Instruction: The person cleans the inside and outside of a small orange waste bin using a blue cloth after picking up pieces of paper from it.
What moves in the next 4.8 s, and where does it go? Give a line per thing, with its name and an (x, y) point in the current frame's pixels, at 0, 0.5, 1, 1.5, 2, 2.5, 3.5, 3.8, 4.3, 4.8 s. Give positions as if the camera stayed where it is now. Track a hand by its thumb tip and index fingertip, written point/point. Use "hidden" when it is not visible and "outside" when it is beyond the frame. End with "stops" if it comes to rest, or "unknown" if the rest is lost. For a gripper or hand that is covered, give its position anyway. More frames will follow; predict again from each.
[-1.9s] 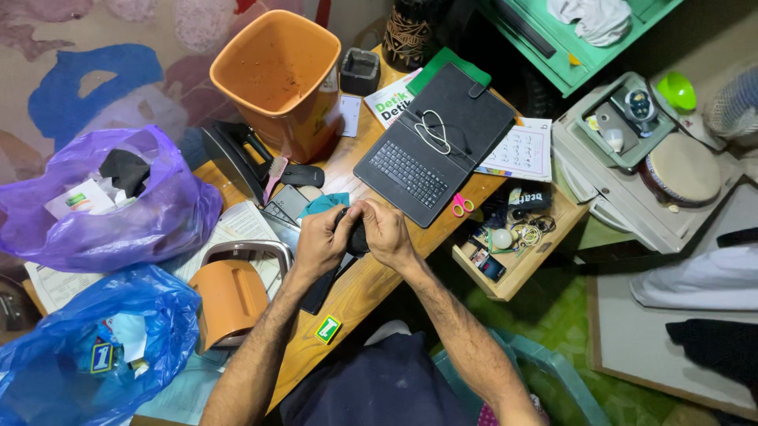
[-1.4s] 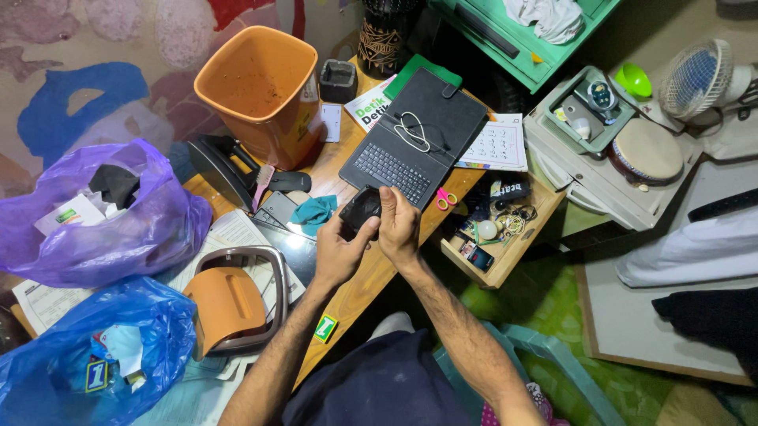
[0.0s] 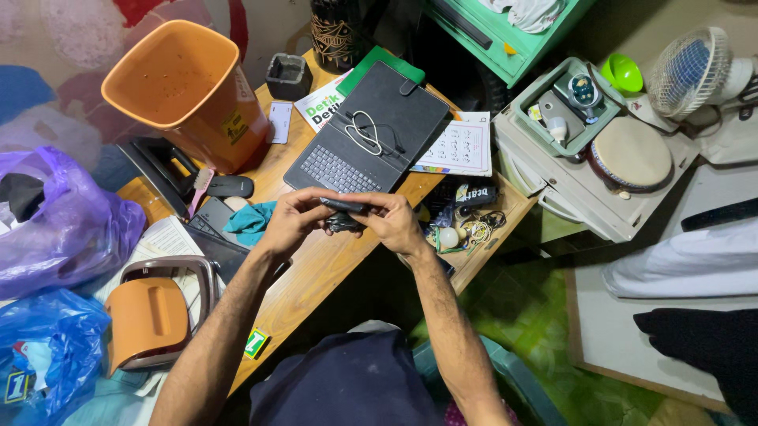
small folded black bundle: (343, 213) (351, 195) (364, 180) (373, 171) (394, 162) (392, 137) (330, 102) (275, 123) (143, 176) (23, 208)
left hand: (330, 209)/(338, 199) (333, 191)/(343, 181) (341, 173)/(354, 167) (371, 171)/(372, 160) (386, 164)/(384, 151) (383, 135)/(380, 140) (321, 97)/(323, 109) (256, 105)/(264, 118) (111, 173)/(131, 187) outside
right hand: (351, 213)/(341, 198) (363, 194)/(350, 184) (380, 182)/(365, 178) (396, 182)/(379, 178) (394, 167)/(387, 160) (392, 143)/(388, 143) (329, 96)/(332, 107) (268, 103)/(276, 112) (149, 174)/(149, 179) (34, 195)/(44, 193)

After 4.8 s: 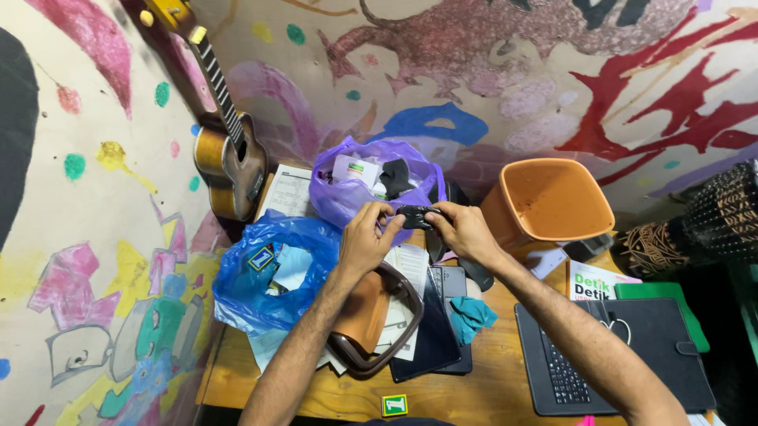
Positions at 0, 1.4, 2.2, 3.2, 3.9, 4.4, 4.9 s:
blue plastic bag: (277, 270) (277, 270) (277, 270) (290, 265) (304, 259) (300, 266) (309, 266)
left hand: (399, 219)/(389, 216) (344, 192)/(317, 131) (335, 193)/(323, 163) (259, 283)/(245, 273) (286, 303)/(227, 271) (301, 314)/(242, 277) (291, 309)/(232, 279)
right hand: (428, 216)/(428, 215) (337, 183)/(332, 177) (351, 185)/(332, 176) (326, 277)/(302, 277) (354, 275)/(337, 256) (316, 265)/(300, 262) (314, 279)/(304, 281)

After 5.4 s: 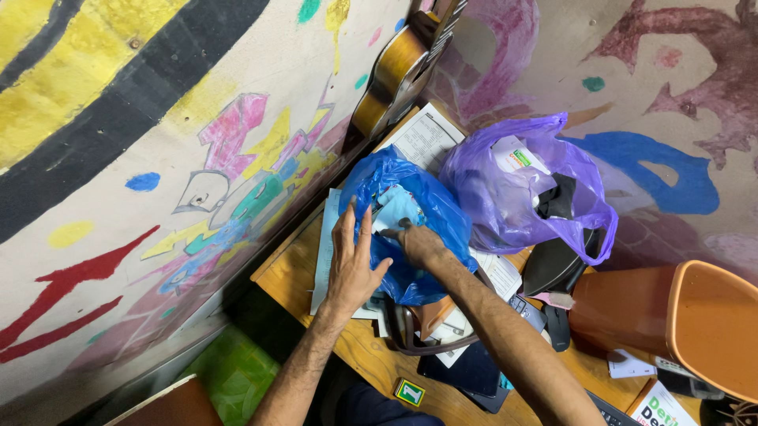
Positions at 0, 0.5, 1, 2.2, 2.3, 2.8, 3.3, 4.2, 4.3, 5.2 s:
white tissue: hidden hidden hidden (464, 238) (467, 239) (470, 241) (471, 239) (460, 269) (463, 283) (559, 371)
blue plastic bag: (403, 225) (405, 225) (410, 224) (398, 216) (399, 215) (387, 216) (395, 217) (390, 226) stops
left hand: (392, 262)/(367, 204) (387, 259)/(366, 204) (392, 263)/(380, 210) (416, 228)/(418, 224) (412, 222)/(411, 216) (415, 210)/(411, 208) (390, 204)/(393, 199) (450, 268)/(450, 259) (451, 279)/(453, 269) (543, 357)/(546, 345)
right hand: (406, 255)/(380, 230) (408, 251)/(399, 241) (427, 226)/(414, 211) (481, 257)/(485, 235) (484, 257)/(487, 237) (490, 257)/(493, 240) (484, 260)/(497, 229) (472, 276)/(465, 275) (475, 285)/(468, 282) (573, 369)/(562, 355)

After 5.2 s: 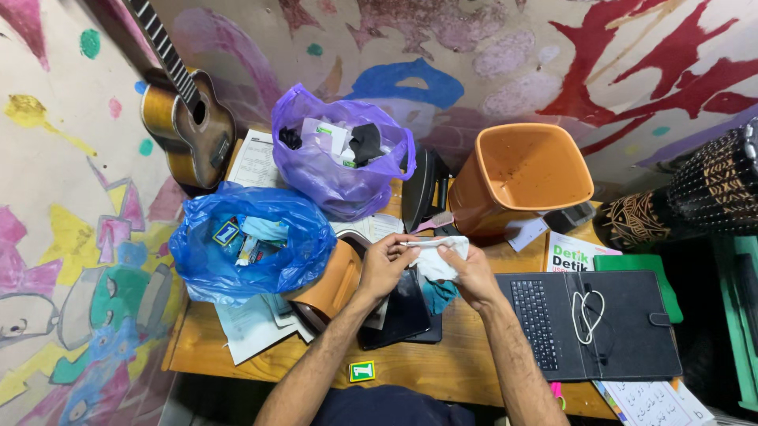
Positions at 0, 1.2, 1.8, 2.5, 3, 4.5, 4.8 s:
orange waste bin: (523, 178) (523, 178) (529, 168) (524, 172) (529, 179) (535, 197) (544, 202)
white tissue: (436, 256) (510, 196) (522, 204) (582, 196) (589, 176) (562, 137) (513, 137)
left hand: (418, 253)/(418, 243) (483, 189)/(478, 189) (495, 184)/(480, 166) (494, 177)/(487, 158) (498, 183)/(490, 159) (497, 193)/(489, 169) (500, 187)/(498, 165)
right hand: (441, 247)/(432, 243) (514, 206)/(516, 187) (535, 211)/(530, 200) (602, 201)/(591, 193) (608, 176)/(595, 171) (577, 145)/(573, 130) (523, 146)/(519, 134)

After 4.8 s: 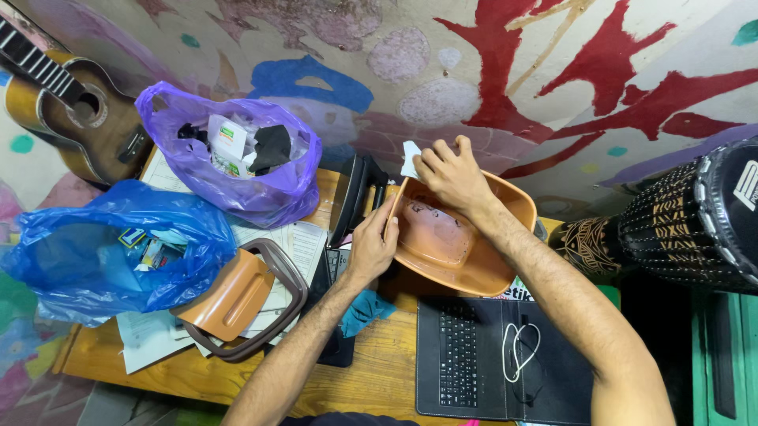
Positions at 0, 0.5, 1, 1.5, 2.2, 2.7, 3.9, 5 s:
orange waste bin: (462, 231) (458, 229) (454, 222) (445, 208) (445, 206) (447, 200) (448, 198) (453, 193)
white tissue: (411, 159) (441, 160) (440, 174) (423, 163) (437, 164) (436, 168) hidden (445, 180)
left hand: (393, 219)/(392, 192) (393, 219)/(391, 192) (391, 216)/(389, 190) (386, 211)/(383, 183) (387, 211)/(382, 182) (389, 208)/(383, 180) (391, 204)/(387, 176) (395, 197)/(391, 170)
right hand: (423, 169)/(419, 155) (457, 173)/(455, 157) (451, 197)/(456, 191) (434, 183)/(440, 180) (450, 185)/(458, 184) (446, 187)/(454, 185) (405, 201)/(414, 200) (450, 198)/(458, 201)

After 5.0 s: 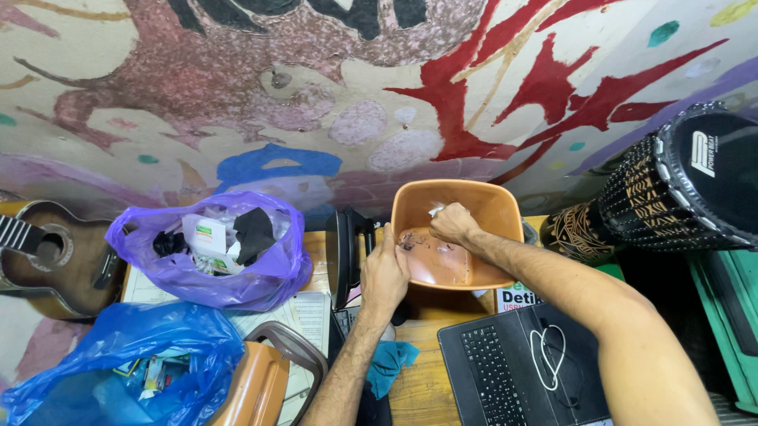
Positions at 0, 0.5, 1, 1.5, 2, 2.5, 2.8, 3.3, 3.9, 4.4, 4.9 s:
orange waste bin: (456, 235) (452, 226) (445, 230) (441, 234) (441, 235) (445, 243) stops
white tissue: (436, 211) (459, 190) (447, 203) (448, 210) (449, 215) (397, 217) (399, 213) (392, 243) (394, 234) stops
left hand: (398, 250)/(387, 223) (395, 237)/(384, 215) (388, 242)/(377, 218) (382, 247)/(372, 221) (384, 252)/(374, 226) (385, 253)/(376, 226) (384, 254)/(377, 226) (385, 255)/(376, 226) (385, 258)/(377, 227) (386, 254)/(377, 223) (384, 245)/(379, 219)
right hand: (445, 227)/(453, 228) (465, 211)/(472, 212) (452, 217)/(462, 220) (452, 227)/(460, 228) (429, 234)/(438, 232) (406, 231)/(415, 225) (404, 229)/(411, 226) (392, 242)/(389, 238) (399, 232)/(394, 233) (394, 239)/(388, 237) (394, 234)/(390, 229)

